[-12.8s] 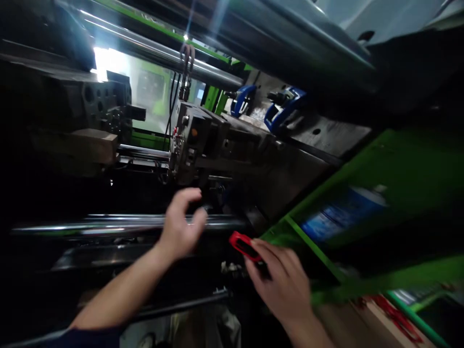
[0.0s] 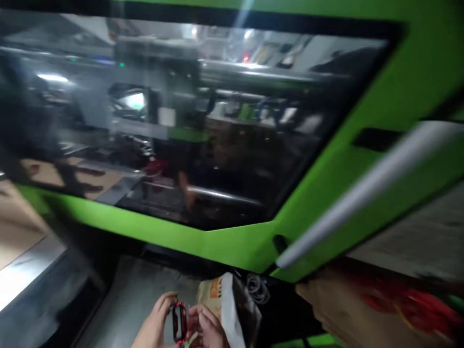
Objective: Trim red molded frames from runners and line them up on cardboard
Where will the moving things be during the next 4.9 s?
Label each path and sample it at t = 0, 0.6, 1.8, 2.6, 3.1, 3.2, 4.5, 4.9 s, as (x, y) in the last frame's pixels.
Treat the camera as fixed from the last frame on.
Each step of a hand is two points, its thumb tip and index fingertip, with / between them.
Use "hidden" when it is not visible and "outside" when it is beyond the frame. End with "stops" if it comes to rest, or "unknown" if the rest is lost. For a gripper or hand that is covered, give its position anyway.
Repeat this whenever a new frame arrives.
red and black molded frame: (180, 323) outside outside outside outside outside outside outside
left hand: (176, 342)/(180, 302) outside outside outside outside outside outside outside

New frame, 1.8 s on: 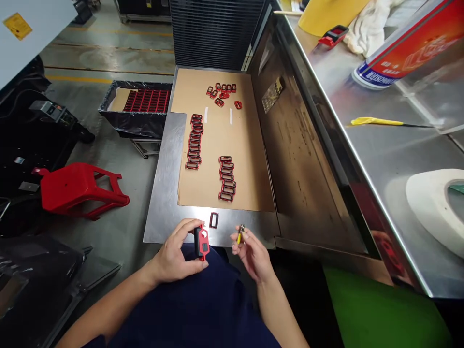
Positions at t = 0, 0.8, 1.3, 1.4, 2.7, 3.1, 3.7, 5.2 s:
red and black molded frame: (202, 242) (202, 240) (207, 239) (208, 241) (204, 237) (196, 246) (192, 242) (205, 252)
small yellow-handled cutters: (240, 235) (223, 256) (233, 244) (229, 242) (233, 241) (218, 242) (217, 246) (219, 261)
left hand: (202, 259)/(202, 223) (202, 259)/(203, 221) (202, 246)/(205, 213) (201, 245)/(207, 219) (199, 247)/(206, 215) (187, 265)/(207, 232) (184, 259)/(204, 234) (202, 285)/(212, 227)
right hand: (242, 232)/(236, 230) (206, 253)/(204, 246) (218, 245)/(211, 240) (215, 242)/(210, 241) (222, 237)/(216, 239) (218, 242)/(217, 239) (216, 246)/(213, 246) (211, 273)/(210, 267)

